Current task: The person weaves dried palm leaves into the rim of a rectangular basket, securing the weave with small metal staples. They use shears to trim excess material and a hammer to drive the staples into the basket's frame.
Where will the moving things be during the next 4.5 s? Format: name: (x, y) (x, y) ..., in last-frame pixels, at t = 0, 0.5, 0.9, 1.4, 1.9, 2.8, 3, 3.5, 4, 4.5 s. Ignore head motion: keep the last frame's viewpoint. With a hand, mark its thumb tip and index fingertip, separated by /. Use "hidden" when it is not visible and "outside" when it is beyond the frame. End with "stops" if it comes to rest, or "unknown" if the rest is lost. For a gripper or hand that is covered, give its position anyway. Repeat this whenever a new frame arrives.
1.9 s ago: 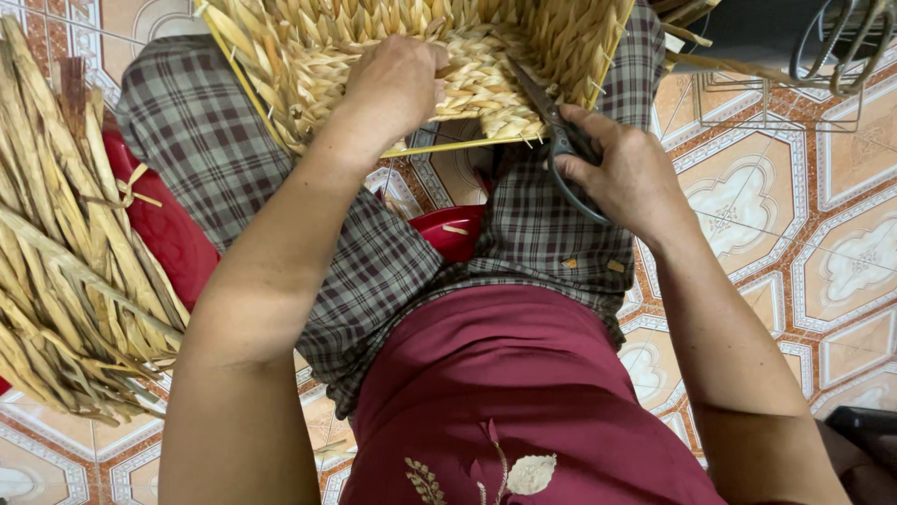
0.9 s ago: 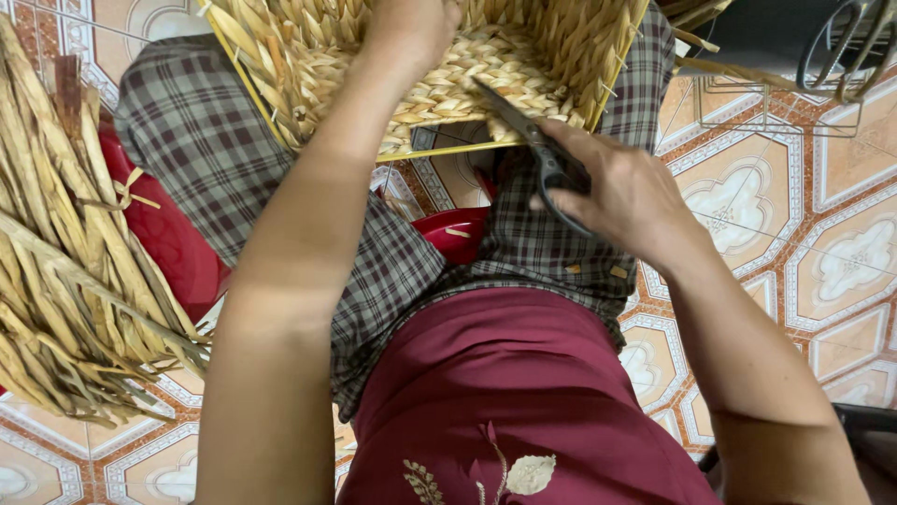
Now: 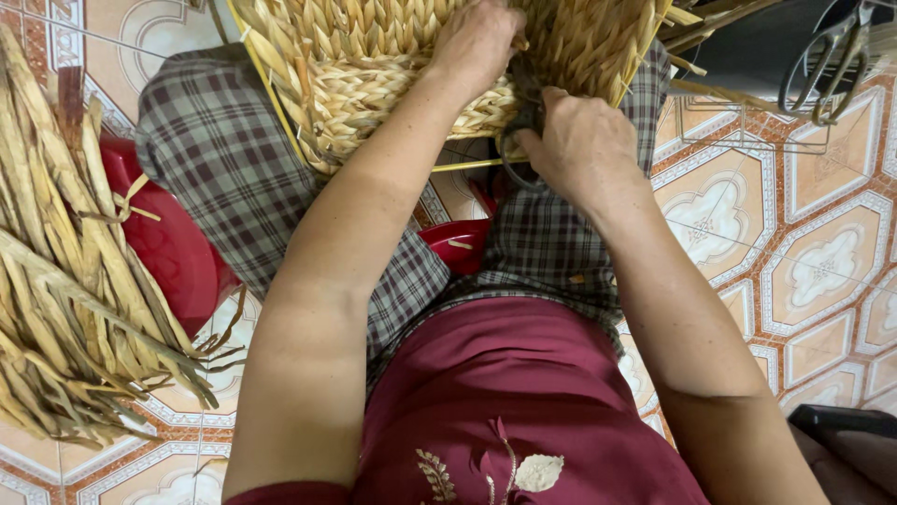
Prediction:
woven rectangular basket: (435, 70) (438, 65) (419, 65) (417, 69) (414, 69) (417, 71) (420, 70) (410, 72) (416, 63) (415, 62)
large black shears: (526, 112) (531, 111) (535, 131) (482, 93) (478, 93) (478, 113) (479, 115) (469, 113) (473, 112) (484, 124)
bunch of short dried leaf offcuts: hidden hidden hidden (446, 25) (434, 31) (414, 42) (414, 44) (412, 55) (377, 20) (400, 55)
left hand: (509, 46)/(510, 37) outside/(460, 13) (431, 21)/(441, 25) (436, 36)/(434, 18) (421, 8)/(417, 12) (414, 61)/(397, 54) (416, 60)/(402, 59) (414, 76)/(396, 65) (383, 39)/(368, 28) (415, 82)/(403, 74)
right hand: (521, 133)/(554, 103) (527, 141)/(553, 90) (529, 181)/(561, 107) (477, 134)/(496, 80) (483, 123)/(489, 88) (481, 145)/(478, 96) (482, 145)/(478, 100) (477, 136)/(471, 100) (473, 137)/(477, 94) (495, 164)/(503, 106)

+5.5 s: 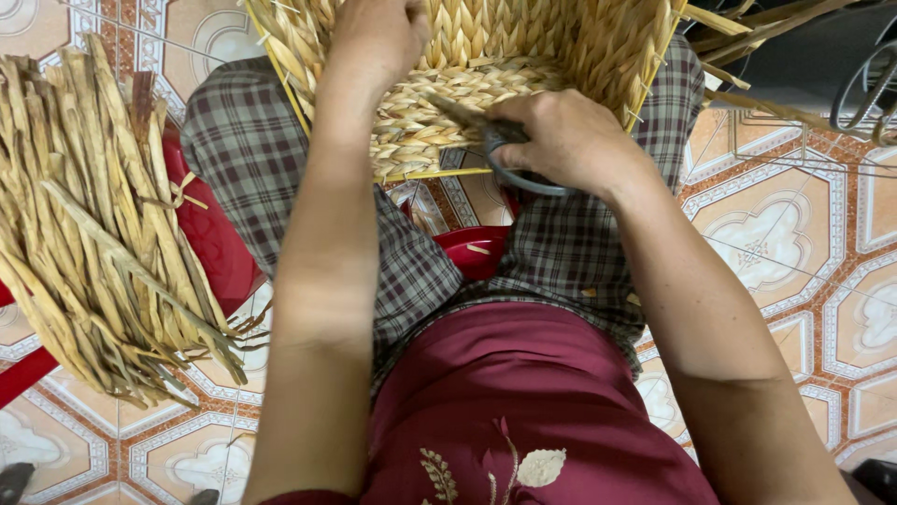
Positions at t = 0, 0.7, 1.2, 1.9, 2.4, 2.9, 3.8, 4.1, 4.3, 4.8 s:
woven rectangular basket: (465, 70) (470, 67) (470, 66) (469, 71) (470, 71) (476, 66) (480, 65) (486, 63) stops
large black shears: (493, 132) (507, 141) (489, 100) (482, 92) (467, 102) (474, 98) (466, 128) (472, 147) stops
bunch of short dried leaf offcuts: (412, 11) (430, 39) hidden hidden hidden hidden (419, 65) (418, 83) hidden hidden
left hand: (425, 26)/(420, 26) (415, 54)/(410, 35) (395, 56)/(387, 52) (380, 48)/(385, 38) (386, 71)/(381, 55) (382, 26)/(386, 15) (389, 63)/(385, 38) (381, 76)/(384, 64) (379, 92)/(379, 75) (395, 127)/(383, 99)
right hand: (493, 164)/(497, 113) (511, 176)/(507, 127) (477, 149)/(497, 93) (484, 120)/(478, 79) (470, 136)/(467, 88) (468, 140)/(470, 89) (474, 167)/(463, 115) (489, 183)/(457, 124) (490, 182)/(457, 132) (490, 187)/(456, 139)

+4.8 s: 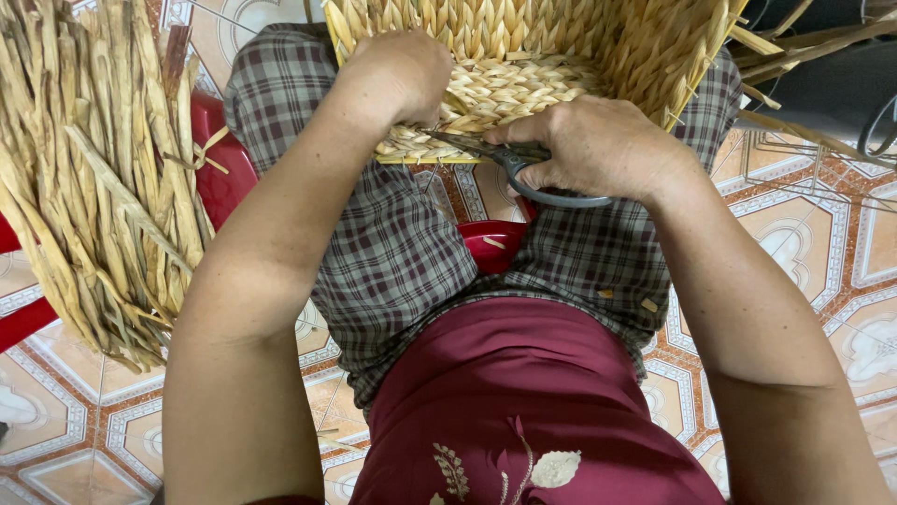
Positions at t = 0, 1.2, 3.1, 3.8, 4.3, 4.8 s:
woven rectangular basket: (527, 63) (516, 47) hidden hidden outside outside
large black shears: (505, 153) (705, 100) (716, 215) (744, 194) (743, 177) (754, 174)
long dried leaf strip: hidden hidden (642, 126) (642, 126) (720, 69) (721, 68)
left hand: (427, 120)/(417, 90) (299, 0)/outside unknown
right hand: (522, 190)/(492, 138) (671, 90)/(734, 24) (712, 243)/(706, 203) (767, 216)/(723, 181) (769, 203)/(726, 164) (784, 194)/(732, 159)

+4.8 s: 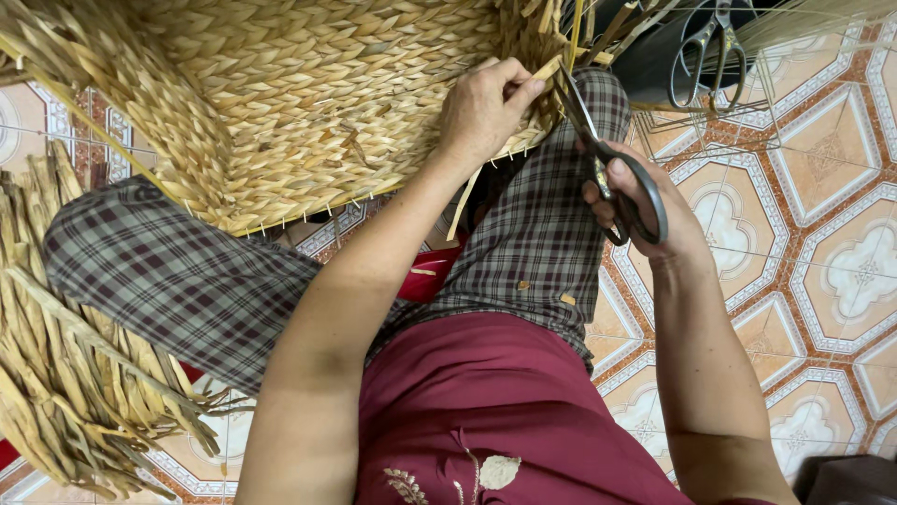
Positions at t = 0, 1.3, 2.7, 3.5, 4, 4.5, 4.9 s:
woven rectangular basket: (322, 87) (330, 92) (339, 98) (335, 104) (337, 113) stops
large black shears: (597, 151) (587, 168) (594, 189) (584, 162) (602, 187) (574, 171) (562, 149)
long dried leaf strip: (530, 81) (517, 96) (526, 74) (525, 86) (499, 88) (493, 90) (513, 97)
left hand: (544, 85)/(525, 93) (522, 105)/(511, 113) (546, 76)/(543, 81) (544, 101)/(535, 104) (515, 105)/(508, 102) (508, 101)/(501, 94) (525, 107)/(513, 104)
right hand: (615, 160)/(584, 145) (607, 176)/(576, 164) (605, 205)/(582, 187) (596, 168)/(576, 160) (596, 211)/(598, 174) (568, 235)/(591, 161) (564, 211)/(571, 135)

